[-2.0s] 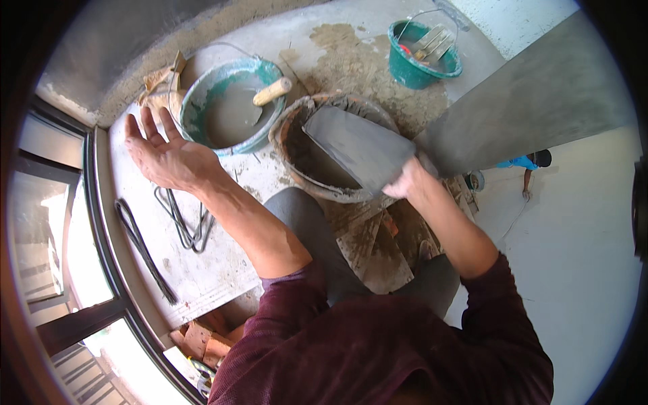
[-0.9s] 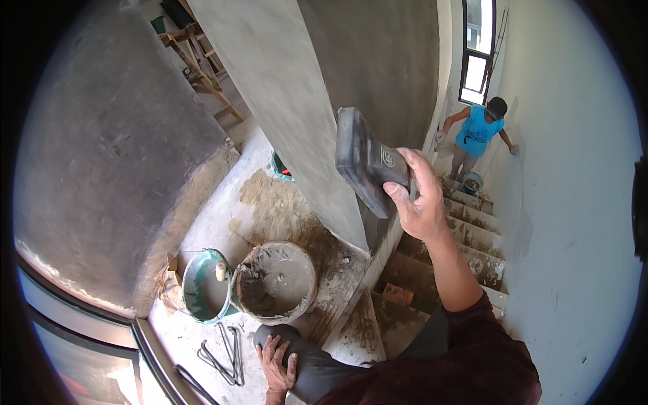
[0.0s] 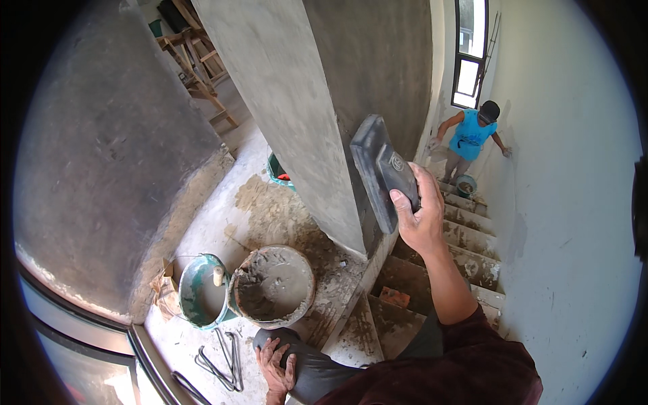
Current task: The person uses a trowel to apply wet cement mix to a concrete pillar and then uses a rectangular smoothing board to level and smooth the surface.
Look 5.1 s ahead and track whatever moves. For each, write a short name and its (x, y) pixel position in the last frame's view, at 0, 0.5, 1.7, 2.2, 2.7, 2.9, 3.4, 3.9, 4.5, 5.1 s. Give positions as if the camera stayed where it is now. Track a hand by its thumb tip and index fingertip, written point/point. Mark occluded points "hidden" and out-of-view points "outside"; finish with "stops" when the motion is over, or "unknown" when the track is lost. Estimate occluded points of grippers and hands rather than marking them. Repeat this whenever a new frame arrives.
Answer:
dark gray rectangular plastering float: (384, 172) (370, 156) (420, 136) (337, 129) (382, 84) (368, 115) (341, 90) (344, 75) (350, 75) (339, 83)
right hand: (393, 190)/(407, 164) (386, 176)/(402, 144) (431, 161)/(440, 118) (397, 175)/(354, 141) (388, 93)/(411, 51) (376, 130)/(391, 90) (358, 86)/(375, 39) (360, 67)/(374, 24) (419, 112)/(366, 57) (385, 123)/(343, 82)

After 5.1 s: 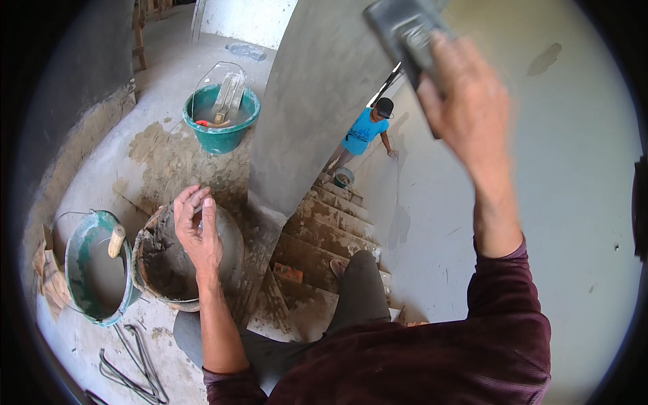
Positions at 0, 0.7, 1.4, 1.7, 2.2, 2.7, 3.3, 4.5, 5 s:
dark gray rectangular plastering float: (415, 46) (390, 71) (366, 129) (402, 48) (262, 226) (203, 255) (254, 241) (389, 124) (363, 128)
left hand: (205, 201)/(205, 191) (211, 203)/(213, 197) (216, 205)/(218, 200) (214, 203)/(217, 197) (62, 301)/(57, 273) (67, 317)/(62, 290) (71, 293)/(67, 270) (295, 313)/(289, 308) (297, 317)/(289, 311)
right hand: (427, 88)/(425, 49) (403, 71)/(421, 52) (384, 108)/(392, 90) (427, 52)/(436, 33) (262, 207)/(251, 193) (192, 238)/(193, 246) (262, 213)/(244, 220) (402, 129)/(407, 103) (373, 142)/(388, 115)

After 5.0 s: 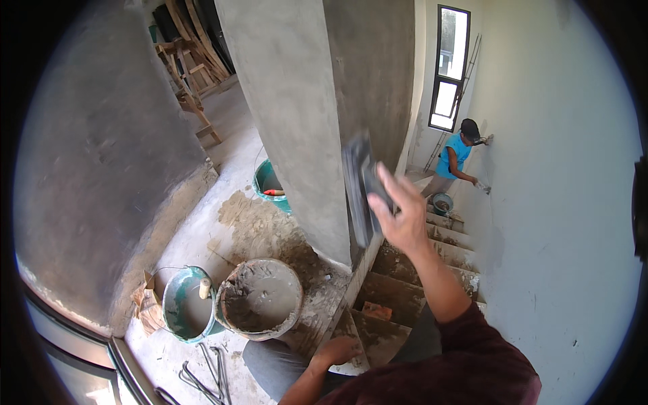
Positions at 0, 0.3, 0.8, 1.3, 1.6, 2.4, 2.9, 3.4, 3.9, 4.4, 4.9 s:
dark gray rectangular plastering float: (362, 188) (359, 122) (356, 119) (362, 180) (357, 46) (323, 98) (344, 76) (214, 287) (207, 306) (165, 281) (374, 56)
left hand: (362, 353)/(358, 347) (360, 355)/(356, 349) (367, 350)/(363, 343) (370, 347)/(367, 342) (369, 347)/(366, 341) (339, 370)/(333, 366) (358, 357)/(355, 356) (379, 349)/(375, 342) (385, 322)/(384, 309) (364, 342)/(367, 332) (362, 357)/(362, 354)
right hand: (378, 198)/(386, 166) (373, 144)/(385, 106) (370, 127)/(382, 88) (372, 188)/(383, 157) outside (343, 111)/(349, 75) (358, 58)/(362, 28) (217, 283)/(208, 267) (197, 311)/(195, 310) (180, 282)/(159, 262) (385, 40)/outside

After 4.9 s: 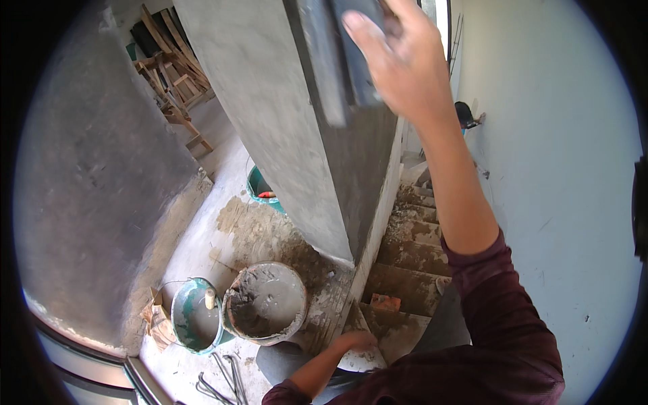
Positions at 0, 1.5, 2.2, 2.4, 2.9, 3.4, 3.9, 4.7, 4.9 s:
dark gray rectangular plastering float: (339, 51) (315, 118) (340, 196) (328, 166) (348, 218) (341, 162) (383, 211) (332, 228) (291, 98)
left hand: (372, 352)/(373, 350) (371, 362)/(369, 360) (373, 366)/(372, 363) (372, 367)/(370, 365) (376, 374)/(374, 371) (376, 362)/(374, 360) (381, 357)/(377, 355) (380, 354)/(381, 351) (377, 353)/(381, 351)
right hand: (348, 32)/outside (334, 129)/(335, 91) (350, 195)/(349, 169) (341, 165)/(340, 140) (358, 214)/(363, 192) (347, 148)/(355, 117) (384, 215)/(393, 189) (352, 225)/(334, 210) (313, 122)/(282, 92)

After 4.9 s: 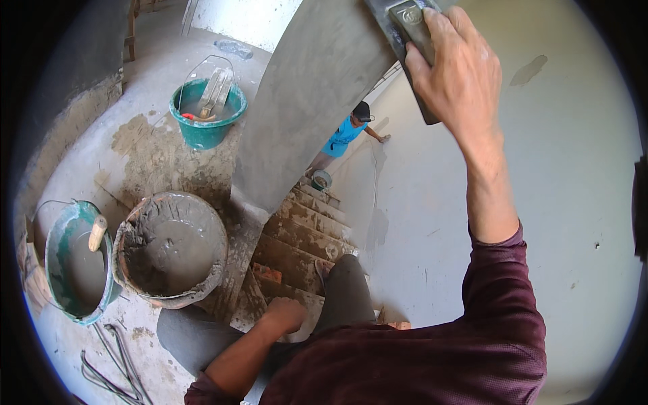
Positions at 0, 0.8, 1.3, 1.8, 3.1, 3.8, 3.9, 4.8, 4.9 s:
dark gray rectangular plastering float: (413, 35) (418, 53) (383, 92) (377, 137) (294, 218) (308, 175) (317, 191) (414, 73) (416, 41)
left hand: (294, 320)/(295, 318) (282, 323)/(277, 323) (280, 325)/(273, 325) (284, 324)/(283, 323) (298, 323)/(297, 321) (278, 325)/(274, 327) (278, 326)/(273, 327) (264, 342)/(262, 341) (261, 339)/(259, 338)
right hand: (408, 62)/(412, 27) (442, 41)/(451, 29) (407, 77)/(415, 65) (377, 157)/(403, 131) (309, 230)/(305, 205) (323, 164)/(334, 149) (322, 177)/(329, 165) (425, 76)/(435, 60) (441, 31)/(454, 18)

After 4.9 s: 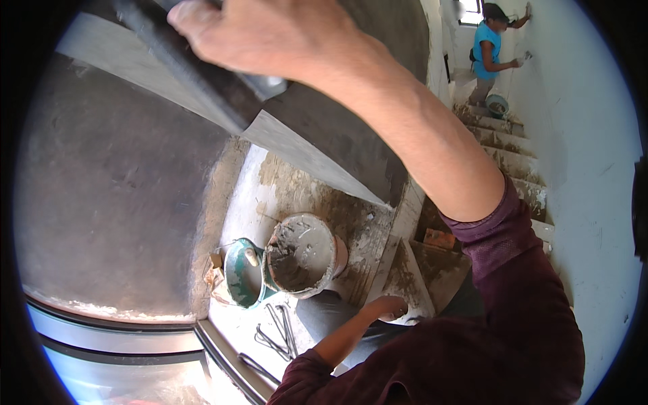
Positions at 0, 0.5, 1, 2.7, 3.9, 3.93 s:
dark gray rectangular plastering float: (208, 66) (315, 143) (215, 82) (243, 263) (212, 264) (205, 258)
left hand: (399, 317)/(401, 316) (358, 317)/(355, 308) (344, 316)/(341, 308) (425, 291)/(428, 282) (405, 292)/(408, 288) (406, 294)/(409, 291)
right hand: (193, 25)/outside (342, 153)/(333, 116) (238, 71)/(218, 47) (230, 256)/(222, 234) (228, 268)/(202, 253) (226, 261)/(198, 245)

